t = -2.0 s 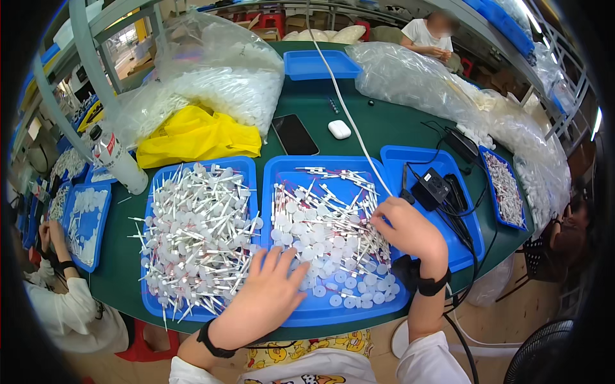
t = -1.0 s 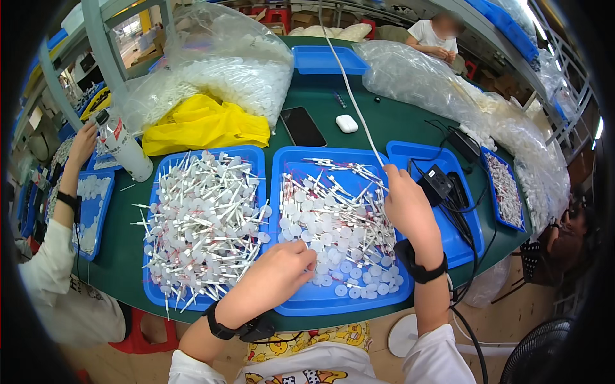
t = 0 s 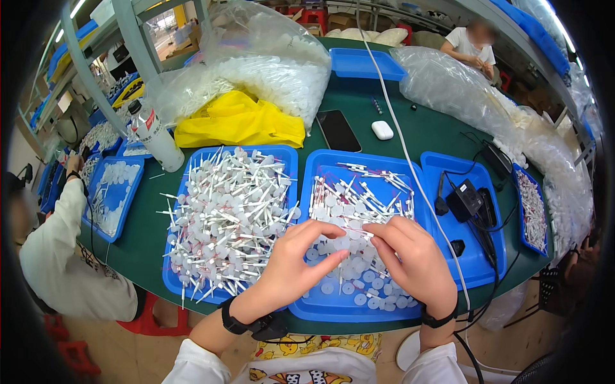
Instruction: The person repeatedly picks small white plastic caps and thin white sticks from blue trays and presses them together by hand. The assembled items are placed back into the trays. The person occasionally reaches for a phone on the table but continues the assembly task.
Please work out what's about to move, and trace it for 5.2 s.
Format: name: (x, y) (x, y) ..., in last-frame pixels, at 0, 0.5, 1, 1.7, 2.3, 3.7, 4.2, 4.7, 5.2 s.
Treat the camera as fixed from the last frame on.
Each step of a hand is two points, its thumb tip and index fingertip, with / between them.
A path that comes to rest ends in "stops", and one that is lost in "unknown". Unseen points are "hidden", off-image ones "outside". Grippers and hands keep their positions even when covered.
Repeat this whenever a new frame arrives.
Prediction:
white plastic cap: (340, 243) (330, 231) (333, 237) (335, 242) (337, 241) (348, 250) (349, 263) (345, 252) hidden
thin white stick with red wire: (361, 228) (356, 232) (359, 235) (354, 239) (348, 243) (358, 253) (360, 258) (356, 250) hidden
left hand: (341, 255)/(339, 235) (335, 244)/(325, 220) (337, 248)/(334, 225) (338, 251)/(337, 231) (336, 247)/(342, 230) (346, 265)/(349, 236) (345, 274)/(349, 257) (344, 267)/(346, 240) (295, 226)/(293, 195)
right hand: (375, 246)/(370, 230) (368, 253)/(363, 233) (371, 251)/(365, 231) (377, 256)/(363, 235) (383, 263)/(358, 237) (360, 262)/(363, 246) (356, 267)/(363, 262) (361, 255)/(358, 241) (409, 209)/(407, 200)

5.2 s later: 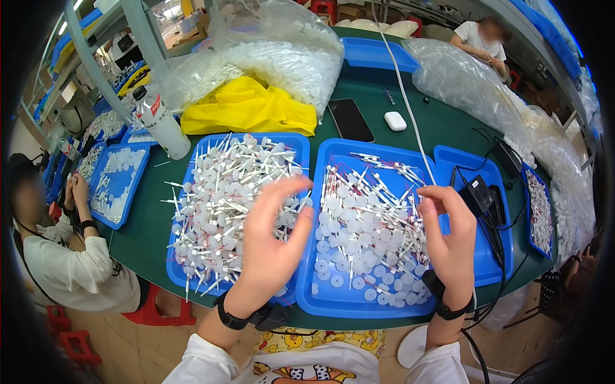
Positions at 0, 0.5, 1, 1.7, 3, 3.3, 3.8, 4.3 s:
white plastic cap: hidden hidden (356, 242) (352, 225) (352, 229) (350, 228) (361, 242) (365, 259)
thin white stick with red wire: hidden (415, 230) (411, 229) (389, 225) hidden (364, 231) (381, 241) (373, 260)
left hand: (307, 217)/(306, 184) (336, 268)/(353, 257) (350, 256)/(362, 236) (345, 232)/(350, 213) (346, 237)/(350, 220) (345, 236)/(349, 220) (354, 254)/(359, 229) (360, 271)/(367, 254)
right hand: (424, 202)/(423, 193) (416, 233)/(413, 229) (412, 236)/(414, 230) (396, 239)/(391, 217) unknown

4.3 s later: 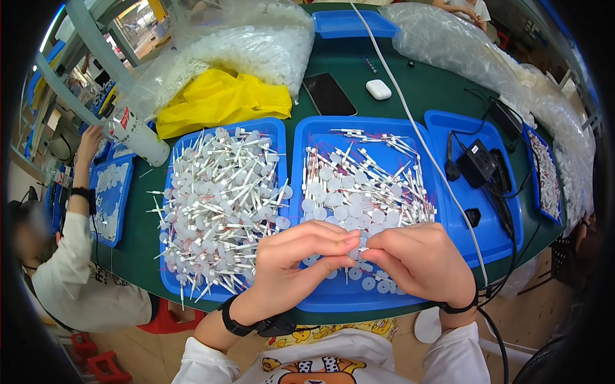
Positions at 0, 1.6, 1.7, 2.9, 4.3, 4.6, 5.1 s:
white plastic cap: hidden hidden hidden hidden (343, 270) (318, 269) (323, 284)
thin white stick with red wire: hidden hidden hidden hidden (373, 173) (362, 209) (334, 286)
left hand: (351, 263)/(354, 245) (361, 289)/(364, 264) (362, 290)/(364, 264) (362, 294)/(361, 267) (347, 278)/(347, 260) (322, 278)/(326, 259) (324, 293)/(329, 270)
right hand: (365, 260)/(371, 256) (321, 112)/(350, 90) (321, 111)/(351, 90) (333, 80)/(341, 95) (375, 177)/(376, 171) (371, 261)/(349, 239) (356, 307)/(333, 289)

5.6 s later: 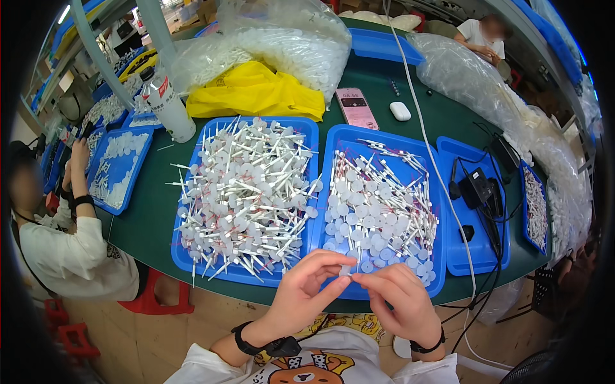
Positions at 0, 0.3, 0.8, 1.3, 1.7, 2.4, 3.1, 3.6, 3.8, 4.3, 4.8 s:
white plastic cap: (345, 272) (349, 271) (352, 270) (352, 269) (360, 280) (360, 300) (361, 298) hidden hidden hidden hidden
thin white stick with red wire: (355, 276) (358, 277) (358, 276) (359, 273) (367, 285) (368, 300) (372, 299) hidden hidden hidden hidden
left hand: (345, 281)/(351, 261) (345, 282)/(344, 265) (348, 279)/(345, 264) (350, 279)/(348, 264) (357, 292)/(358, 266) (356, 310)/(357, 294) (357, 309)/(358, 290) (246, 236)/(236, 233) (258, 241)/(251, 235) (327, 276)/(331, 264) (349, 267)/(358, 253)
right hand: (371, 296)/(356, 275) (372, 293)/(363, 273) (370, 294)/(362, 274) (370, 293)/(361, 275) (364, 294)/(372, 281) (366, 304)/(370, 299) (368, 306)/(371, 294) (389, 293)/(391, 282) (396, 278)/(400, 264) (405, 271)/(410, 256) (407, 265)/(414, 260)

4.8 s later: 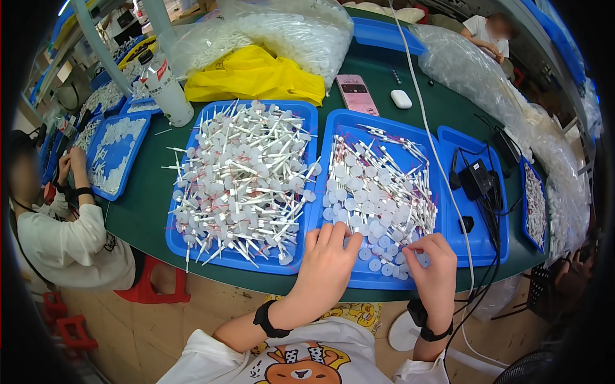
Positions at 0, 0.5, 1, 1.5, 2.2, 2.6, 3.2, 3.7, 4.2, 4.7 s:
white plastic cap: hidden (353, 251) (353, 255) (358, 260) (358, 275) (365, 288) (360, 306) (219, 210) hidden hidden
thin white stick with red wire: (411, 249) (417, 246) (397, 266) (387, 273) (386, 287) (374, 291) (366, 306) (228, 206) hidden hidden
left hand: (347, 254)/(356, 241) (356, 260)/(360, 242) (355, 267)/(357, 241) (361, 273)/(363, 245) (360, 291)/(362, 263) (365, 304)/(369, 278) (355, 318)/(357, 299) (237, 224)/(215, 205) (292, 252)/(296, 238) (333, 262)/(341, 250)
right hand: (406, 255)/(413, 250) (419, 256)/(424, 247) (403, 279)/(405, 262) (396, 285)/(393, 267) (398, 304)/(392, 281) (380, 302)/(381, 284) (363, 307)/(359, 302) (371, 290)/(371, 273) (398, 269)/(401, 261) (394, 251)/(397, 235)

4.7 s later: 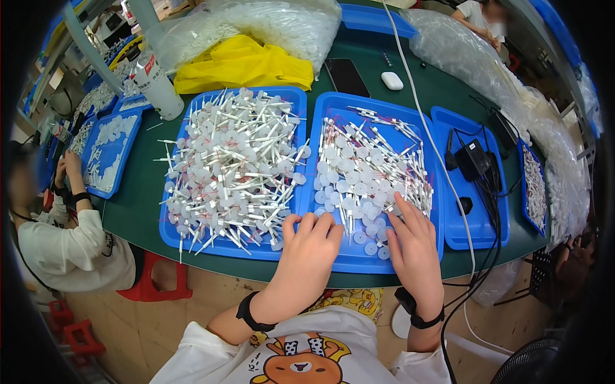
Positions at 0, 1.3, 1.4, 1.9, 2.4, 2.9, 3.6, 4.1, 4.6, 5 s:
white plastic cap: hidden (342, 255) (343, 261) (339, 264) (342, 266) (352, 281) (345, 295) (160, 184) hidden hidden
thin white stick with red wire: hidden (386, 277) (385, 275) (379, 277) (372, 281) (366, 284) (356, 292) (168, 176) hidden hidden
left hand: (328, 247)/(336, 234) (338, 266)/(342, 241) (340, 272)/(343, 247) (339, 281)/(336, 250) (343, 287)/(344, 254) (351, 294)/(354, 274) (344, 309)/(345, 286) (175, 189)/(158, 183) (320, 258)/(322, 249) (323, 241)/(333, 223)
right hand: (390, 234)/(393, 218) (382, 279)/(387, 265) (380, 279)/(385, 265) (379, 281)/(381, 267) (378, 292)/(375, 274) (362, 291)/(369, 278) (355, 297)/(347, 295) (371, 285)/(368, 267) (390, 265)/(390, 258) (386, 242)/(395, 224)

